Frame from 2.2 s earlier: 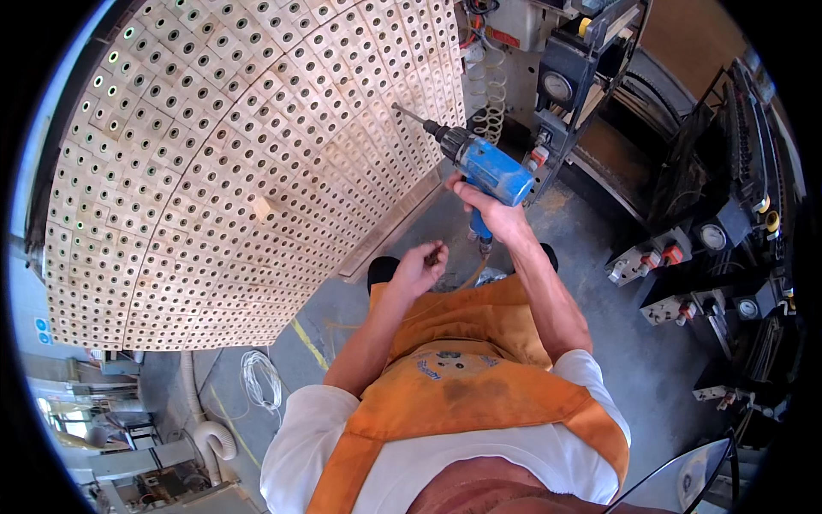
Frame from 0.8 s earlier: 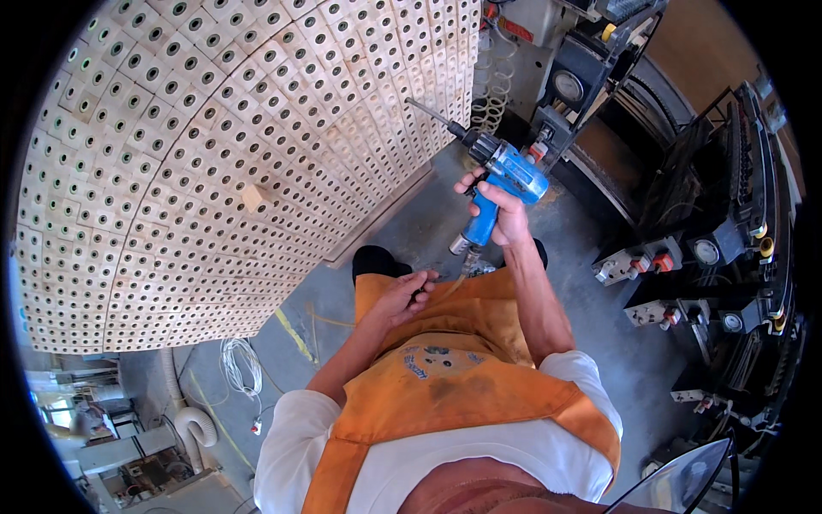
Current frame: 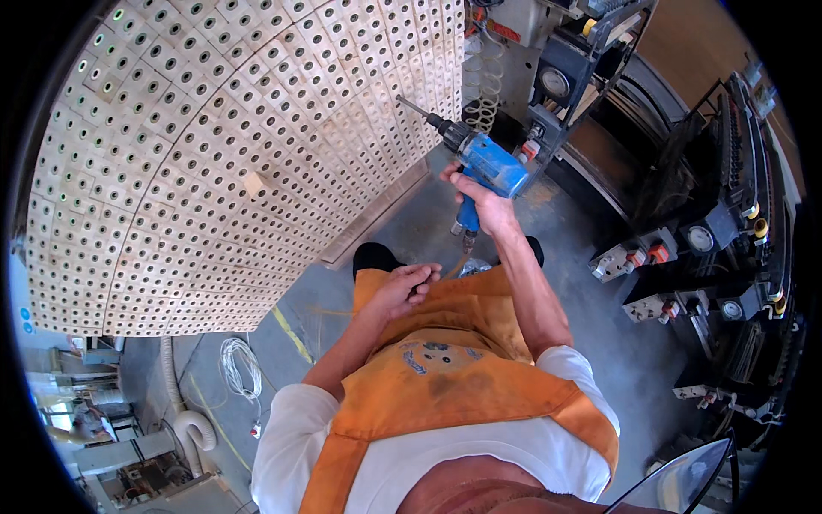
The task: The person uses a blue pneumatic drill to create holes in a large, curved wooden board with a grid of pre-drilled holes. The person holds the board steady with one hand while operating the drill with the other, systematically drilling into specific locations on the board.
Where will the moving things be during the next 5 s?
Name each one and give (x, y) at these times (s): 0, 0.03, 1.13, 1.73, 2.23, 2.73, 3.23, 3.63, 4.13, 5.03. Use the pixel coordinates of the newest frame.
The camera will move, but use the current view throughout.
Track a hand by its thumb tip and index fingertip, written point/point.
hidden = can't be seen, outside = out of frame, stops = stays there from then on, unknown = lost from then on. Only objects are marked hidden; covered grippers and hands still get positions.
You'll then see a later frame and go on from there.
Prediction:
blue pneumatic drill: (485, 161) (486, 160) (499, 149) (489, 142) (506, 155) (511, 174) (477, 150) (478, 149) (513, 182) (466, 160)
small handful of metal inserts: (416, 288) (415, 286) (400, 108) (428, 199) (413, 164) (395, 125) (418, 191) (406, 172) (388, 145) (414, 211)
left hand: (426, 267)/(437, 268) (425, 266)/(436, 266) (392, 83)/(408, 79) (433, 178)/(445, 179) (391, 127)/(405, 124) (390, 98)/(406, 102) (421, 170)/(429, 180) (409, 177)/(419, 183) (380, 118)/(397, 122) (418, 193)/(430, 189)
right hand: (455, 178)/(454, 164) (456, 178)/(454, 164) (467, 167)/(465, 152) (460, 162)/(457, 153) (474, 176)/(471, 161) (479, 195)/(476, 178) (447, 169)/(445, 161) (448, 168)/(447, 156) (485, 204)/(480, 186) (437, 180)/(437, 169)

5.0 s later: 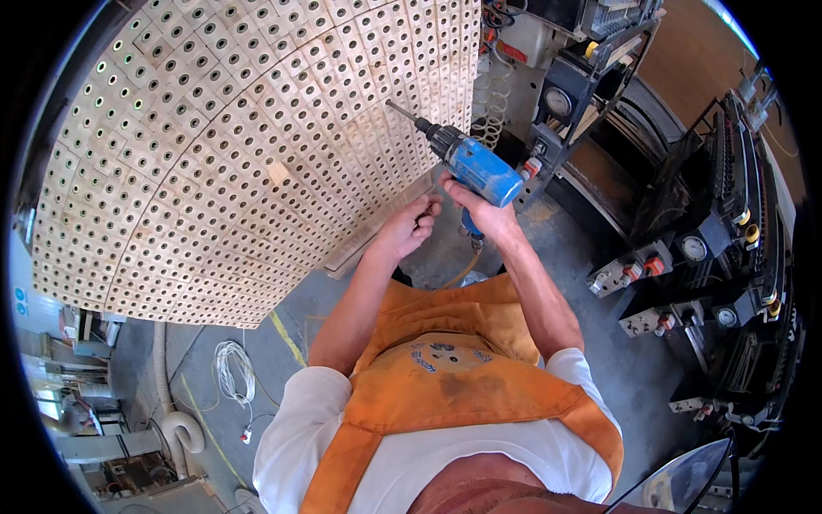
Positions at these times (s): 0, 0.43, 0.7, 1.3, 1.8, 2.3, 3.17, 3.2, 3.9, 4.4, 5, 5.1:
blue pneumatic drill: (477, 167) (482, 163) (499, 193) (485, 182) (474, 179) (472, 177) (480, 191) (478, 191) (469, 184) (487, 205) (476, 198) (478, 196)
small handful of metal inserts: (423, 216) (382, 153) (384, 148) (393, 146) (413, 225) (407, 200) (394, 153) (392, 156) (399, 220) (379, 169) (392, 162) (391, 165)
left hand: (428, 199)/(439, 196) (378, 131)/(390, 130) (377, 123)/(395, 125) (391, 118)/(405, 115) (420, 207)/(427, 208) (400, 204)/(410, 207) (393, 130)/(405, 130) (394, 133)/(405, 131) (400, 200)/(414, 201) (376, 144)/(388, 147) (395, 137)/(406, 134) (394, 139)/(404, 134)
right hand: (449, 184)/(449, 174) (449, 181)/(447, 170) (469, 210)/(467, 199) (455, 194)/(453, 183) (448, 196)/(445, 186) (444, 192)/(444, 183) (450, 202)/(449, 192) (449, 199)/(447, 190) (444, 202)/(441, 195) (458, 223)/(454, 209) (448, 209)/(446, 199) (450, 210)/(449, 199)

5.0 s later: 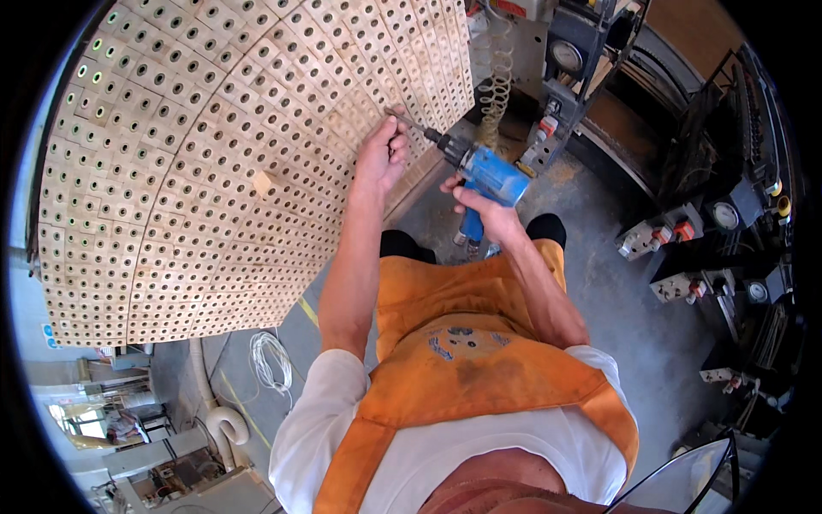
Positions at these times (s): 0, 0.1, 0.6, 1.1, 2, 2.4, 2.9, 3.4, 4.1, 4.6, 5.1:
blue pneumatic drill: (487, 173) (488, 170) (481, 170) (473, 165) (506, 191) (481, 176) (473, 176) (505, 199) (516, 200) (490, 169) (486, 165)
left hand: (390, 116)/(403, 110) (390, 118)/(401, 110) (396, 124)/(404, 123) (413, 184)/(426, 187) (398, 129)/(410, 134) (393, 135)/(405, 135) (422, 229)/(427, 226) (383, 130)/(404, 140) (417, 115)/(425, 135) (404, 113)/(416, 110) (421, 209)/(430, 208)
right hand: (457, 188)/(454, 177) (459, 189)/(457, 177) (455, 188)/(454, 175) (447, 183)/(446, 169) (481, 210)/(477, 197) (453, 194)/(452, 183) (446, 193)/(444, 184) (477, 217)/(475, 201) (490, 214)/(487, 201) (462, 183)/(459, 172) (457, 180)/(456, 171)

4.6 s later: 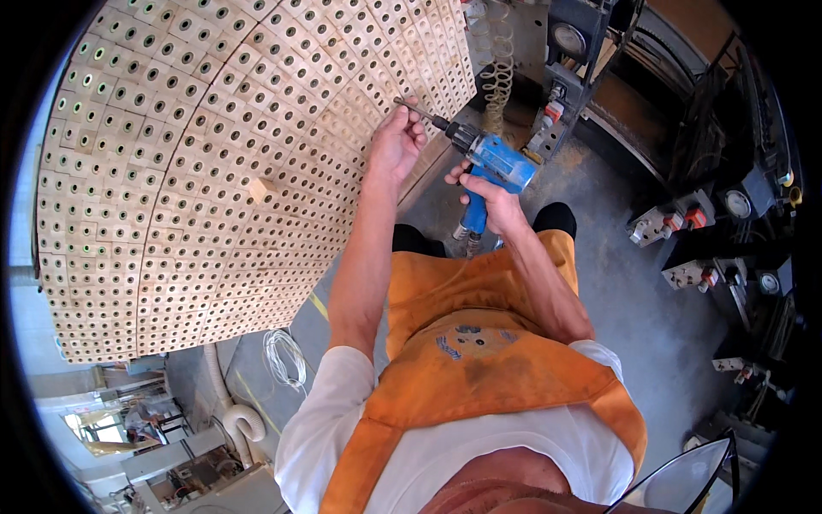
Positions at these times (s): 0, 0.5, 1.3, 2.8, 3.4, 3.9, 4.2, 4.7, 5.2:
blue pneumatic drill: (495, 161) (490, 156) (555, 194) (550, 255) (556, 244) (554, 231) (522, 218) (508, 218) (513, 189)
handful of brass threaded inserts: hidden hidden hidden hidden (477, 226) (463, 212) (419, 174) (411, 174) (410, 143)
left hand: (402, 106)/(415, 103) (426, 202)/(435, 201) (419, 215)/(428, 216) (506, 271)/(507, 270) (486, 214)/(490, 226) (466, 191)/(482, 199) (414, 148)/(431, 145) (400, 145)/(418, 141) (402, 112)/(420, 110)
right hand: (466, 176)/(462, 165) (461, 174)/(459, 164) (530, 196)/(530, 187) (531, 256)/(533, 254) (536, 249)/(538, 242) (532, 239)/(535, 226) (493, 228)/(491, 213) (480, 235)/(478, 219) (480, 204)/(477, 188)

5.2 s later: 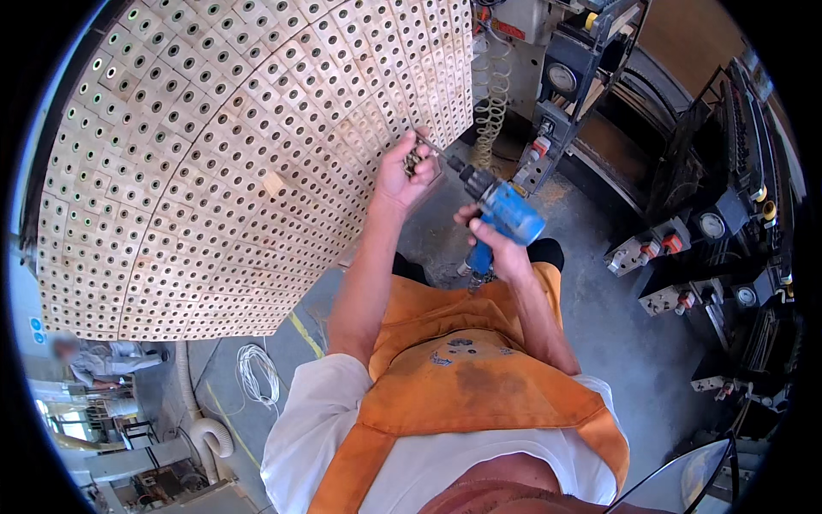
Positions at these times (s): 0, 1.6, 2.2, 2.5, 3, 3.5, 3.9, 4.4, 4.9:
blue pneumatic drill: (505, 209) (497, 174) (520, 200) (507, 202) (503, 209) (487, 176) (483, 173) (489, 175) (518, 192)
handful of brass threaded inserts: (412, 162) (410, 193) (407, 161) (406, 156) (409, 156) (411, 168) (411, 201) (401, 188) (405, 154)
left hand: (409, 132)/(425, 132) (409, 174)/(416, 172) (406, 133)/(416, 138) (404, 126)/(415, 134) (405, 126)/(417, 129) (409, 144)/(421, 145) (411, 174)/(424, 172) (402, 162)/(410, 160) (401, 122)/(411, 131)
right hand: (474, 221)/(471, 207) (468, 192)/(466, 178) (490, 219)/(486, 203) (479, 218)/(474, 204) (472, 217)/(469, 207) (458, 192)/(457, 182) (456, 189)/(455, 178) (463, 193)/(461, 179) (489, 211)/(484, 197)

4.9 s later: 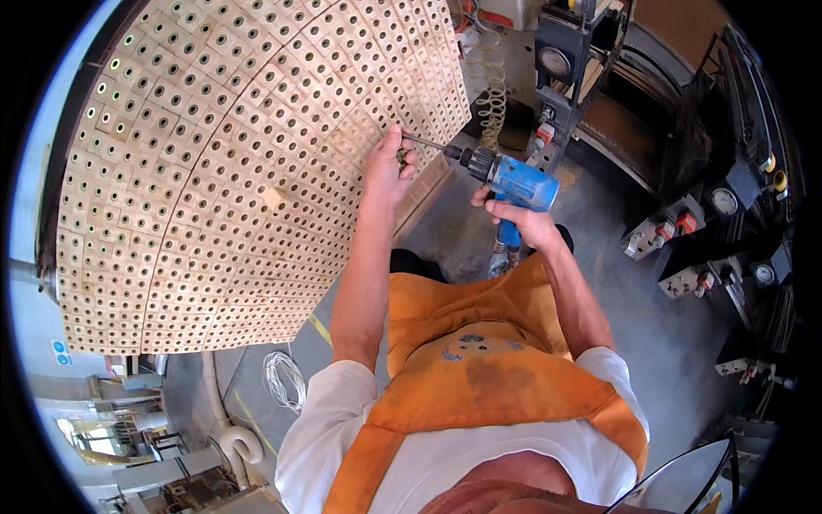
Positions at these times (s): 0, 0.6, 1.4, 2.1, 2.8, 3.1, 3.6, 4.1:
blue pneumatic drill: (516, 182) (493, 152) (504, 165) (505, 204) (478, 160) stops
handful of brass threaded inserts: (402, 155) (400, 136) (410, 205) (386, 172) (384, 140) (400, 180) (392, 197) (374, 175)
left hand: (394, 124)/(406, 132) (394, 112)/(406, 105) (406, 178)/(417, 178) (385, 140)/(398, 147) (362, 113)/(381, 109) (392, 152)/(408, 151) (383, 170)/(398, 168) (368, 152)/(382, 147)
right hand: (489, 204)/(483, 190) (462, 172)/(460, 159) (472, 187)/(469, 169) (479, 224)/(474, 207) (447, 185)/(444, 168) (445, 183)/(440, 168) (444, 182)/(441, 162) (448, 184)/(444, 168)

